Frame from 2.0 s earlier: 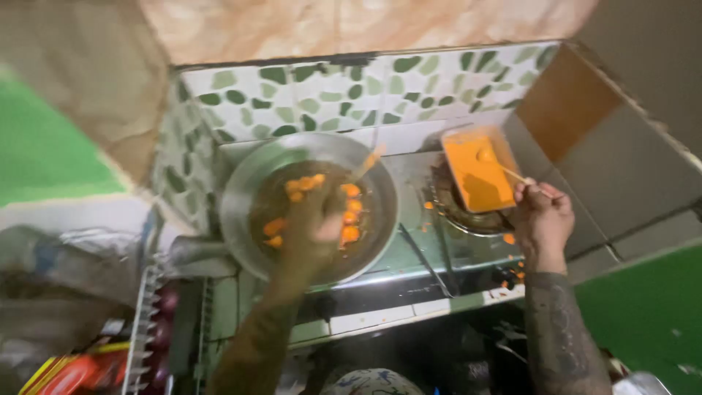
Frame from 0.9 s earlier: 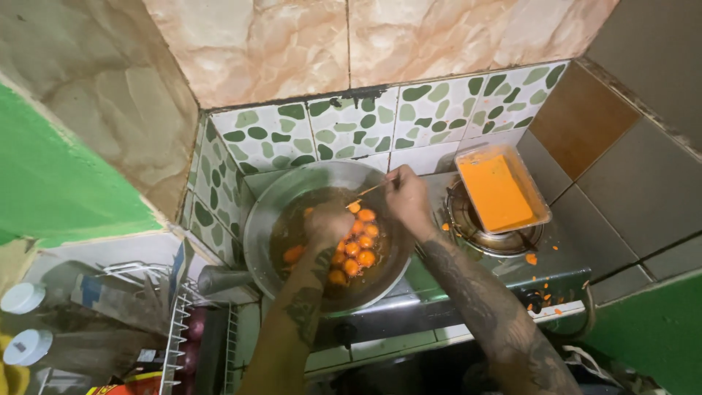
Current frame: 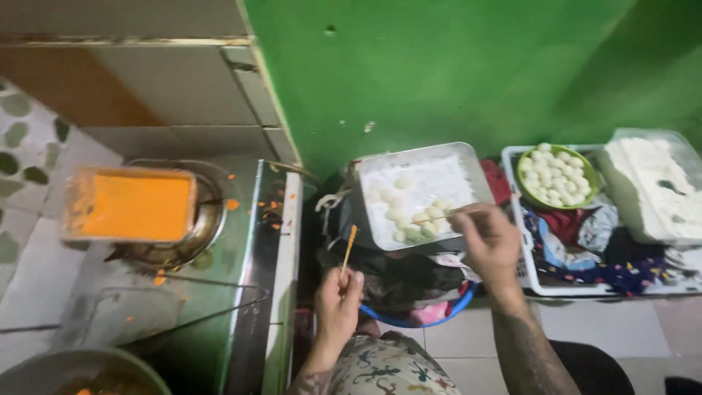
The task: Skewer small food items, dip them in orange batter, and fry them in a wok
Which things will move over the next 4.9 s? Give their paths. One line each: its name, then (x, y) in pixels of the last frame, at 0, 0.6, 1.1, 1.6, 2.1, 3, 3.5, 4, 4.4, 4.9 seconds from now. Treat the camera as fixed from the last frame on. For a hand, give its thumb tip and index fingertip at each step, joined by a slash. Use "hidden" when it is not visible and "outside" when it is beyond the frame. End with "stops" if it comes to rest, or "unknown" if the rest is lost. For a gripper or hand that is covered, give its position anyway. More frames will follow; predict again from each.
wooden skewer: (348, 252) (359, 231) (362, 229) (320, 264) (280, 314) (268, 305) (265, 305) (268, 308) (266, 311) (266, 313)
wooden skewer: (439, 218) (438, 213) (426, 215) (347, 146) hidden hidden (194, 197) (189, 195) (185, 194) (208, 191)
quail egg: hidden hidden hidden (321, 172) (176, 222) (166, 225) (163, 213) (155, 208) (149, 204) (174, 195)
left hand: (358, 275)/(351, 289) (379, 253)/(373, 249) (384, 252)/(375, 252) (344, 280)/(340, 281) (304, 324)/(300, 347) (291, 320)/(283, 344) (290, 322)/(280, 345) (292, 327)/(282, 353) stops
right hand: (456, 215)/(459, 214) (450, 208)/(450, 205) (429, 212)/(431, 211) (372, 126)/(374, 126) (175, 199)/(175, 194) (203, 201)/(203, 203) (224, 189)/(229, 183) (211, 215)/(213, 218) (210, 190)/(215, 182) (231, 187)/(229, 189)

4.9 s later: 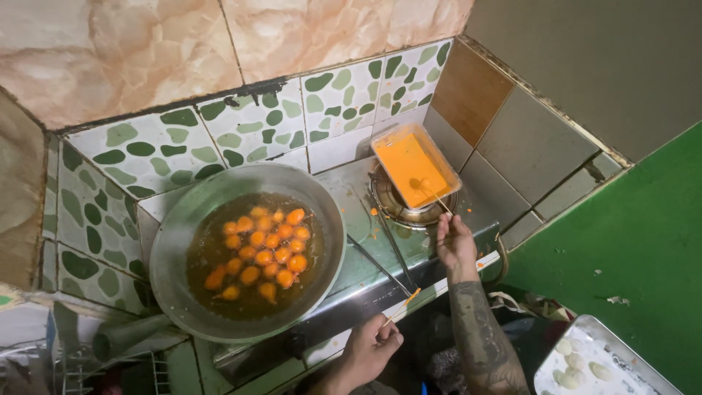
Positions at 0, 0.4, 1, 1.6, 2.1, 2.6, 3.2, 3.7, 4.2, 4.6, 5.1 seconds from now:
wooden skewer: (401, 307) (403, 305) (392, 283) (307, 238) (241, 202) (212, 226) (224, 218) (473, 372) (520, 363) (516, 364) (509, 359)
wooden skewer: (441, 202) (442, 202) (448, 178) (266, 195) (267, 190) (234, 211) (287, 205) outside outside outside outside
quail egg: (424, 183) (426, 183) (428, 160) (239, 209) (249, 205) (230, 229) hidden hidden hidden hidden hidden
left hand: (399, 337)/(378, 340) (398, 335)/(379, 339) (380, 306)/(374, 318) (220, 213)/(220, 223) (252, 229)/(226, 216) (206, 234)/(198, 238) (185, 233)/(194, 240) (461, 394)/(438, 391) (518, 393)/(495, 391) (511, 394)/(488, 391) (505, 391)/(483, 386)
right hand: (455, 216)/(453, 215) (456, 216)/(453, 215) (466, 188)/(461, 190) (281, 188)/(287, 185) (275, 185)/(275, 186) (244, 198)/(247, 200) (303, 200)/(316, 201) outside outside outside outside

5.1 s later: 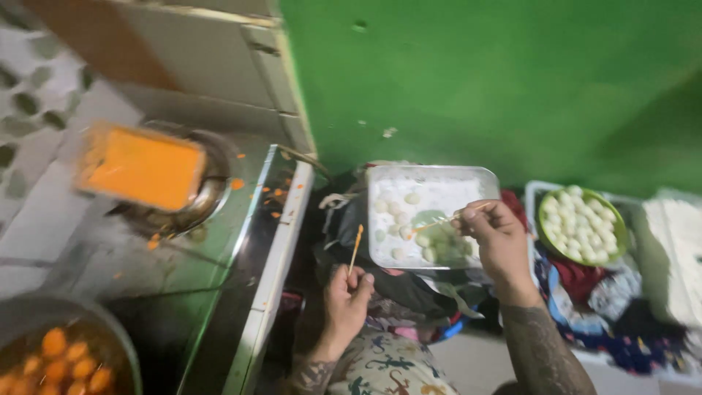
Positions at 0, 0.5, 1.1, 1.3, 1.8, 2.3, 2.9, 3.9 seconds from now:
wooden skewer: (354, 251) (297, 297) (245, 309) (248, 308) (256, 301) (259, 296) (255, 295) (254, 307)
wooden skewer: (444, 221) (199, 143) (182, 173) (191, 168) (207, 171) (199, 169) (189, 167) (210, 163)
quail egg: (407, 232) (179, 169) (160, 189) (164, 176) (172, 175) (183, 180) (154, 164) (175, 160)
left hand: (368, 276)/(352, 290) (308, 321)/(295, 341) (260, 330)/(243, 358) (261, 329)/(244, 354) (267, 324)/(251, 345) (271, 318)/(252, 342) (267, 317)/(249, 339) (269, 325)/(258, 352)
right hand: (466, 212)/(468, 213) (204, 136)/(205, 135) (197, 163)/(200, 158) (215, 156)/(211, 160) (223, 175)/(219, 168) (204, 162)/(220, 165) (207, 164)/(204, 172) (232, 165)/(229, 168)

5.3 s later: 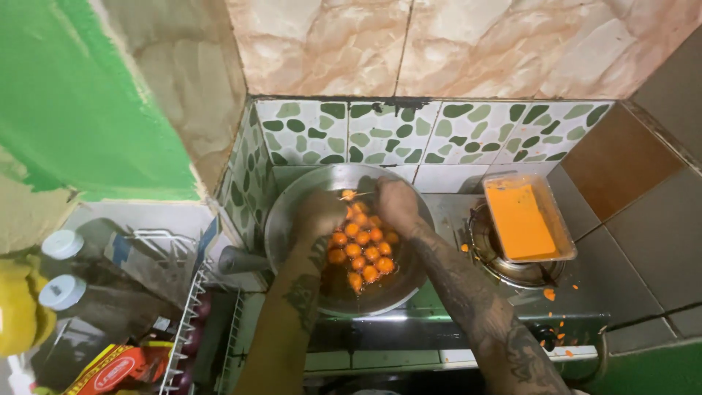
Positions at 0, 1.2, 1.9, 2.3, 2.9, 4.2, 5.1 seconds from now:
wooden skewer: hidden outside outside outside (484, 374) (478, 372) (464, 362)
wooden skewer: (365, 194) outside outside outside hidden (544, 259) (553, 256)
quail egg: hidden hidden hidden outside (513, 254) (529, 235) (533, 233)
left hand: (334, 217)/(332, 216) outside outside outside outside/(447, 391) outside/(441, 392) (455, 391)/(429, 390)
right hand: (378, 198)/(379, 195) outside outside outside (544, 272)/(552, 256) (549, 273)/(551, 272) (560, 267)/(560, 269)

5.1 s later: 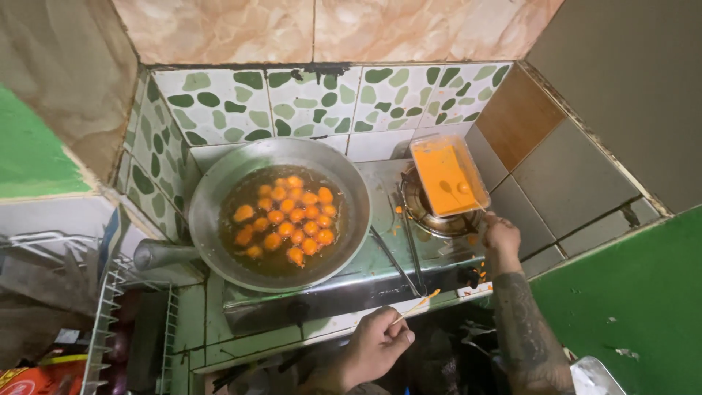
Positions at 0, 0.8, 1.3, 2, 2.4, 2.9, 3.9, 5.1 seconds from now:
wooden skewer: (415, 307) hidden hidden (400, 294) (505, 385) (512, 384) (414, 339) (412, 341)
wooden skewer: (480, 205) (316, 164) (272, 181) (545, 291) outside hidden hidden (471, 218)
quail egg: (463, 188) (293, 168) (255, 190) hidden hidden hidden hidden hidden
left hand: (409, 334)/(387, 338) (259, 177)/(256, 193) (246, 201)/(232, 213) (376, 306)/(372, 318) outside outside (401, 364)/(383, 361) (398, 370)/(382, 368)
right hand: (486, 214)/(486, 216) (327, 164)/(330, 165) (280, 177)/(285, 176) (569, 308)/(570, 313) outside outside (461, 210)/(463, 210) (480, 226)/(479, 233)

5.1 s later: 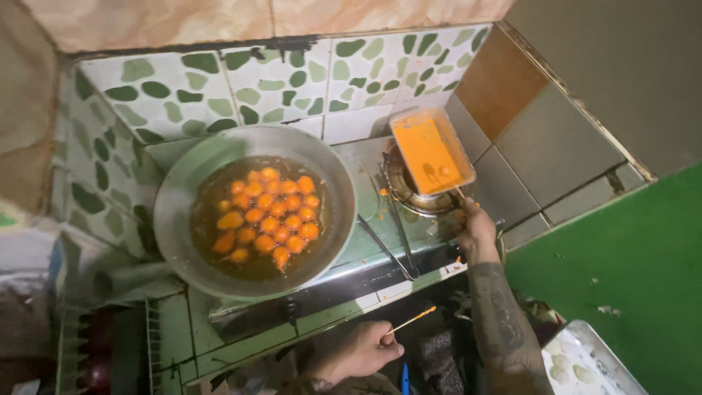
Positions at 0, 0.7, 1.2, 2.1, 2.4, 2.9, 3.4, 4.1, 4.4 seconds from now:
wooden skewer: (411, 320) (398, 301) (377, 297) (352, 264) (353, 264) (340, 257) (318, 245) (289, 195) (294, 171)
wooden skewer: (458, 191) (457, 160) (459, 166) (457, 178) (454, 177) (456, 165) (459, 168) (467, 162) (461, 147)
quail egg: (444, 171) (441, 138) (449, 143) (441, 161) (439, 157) (441, 146) (448, 148) (453, 145) (448, 127)
left hand: (401, 349)/(385, 350) (378, 317)/(370, 343) (357, 318)/(354, 348) (334, 287)/(325, 311) (333, 288)/(327, 313) (322, 282)/(317, 305) (303, 273)/(299, 301) (271, 231)/(276, 263) (273, 201)/(278, 236)
right hand: (467, 198)/(466, 205) (469, 168)/(469, 180) (474, 168)/(466, 179) (468, 183)/(463, 192) (463, 182)/(461, 191) (470, 169)/(461, 181) (471, 176)/(463, 182) (483, 166)/(467, 179) (481, 154)/(465, 171)

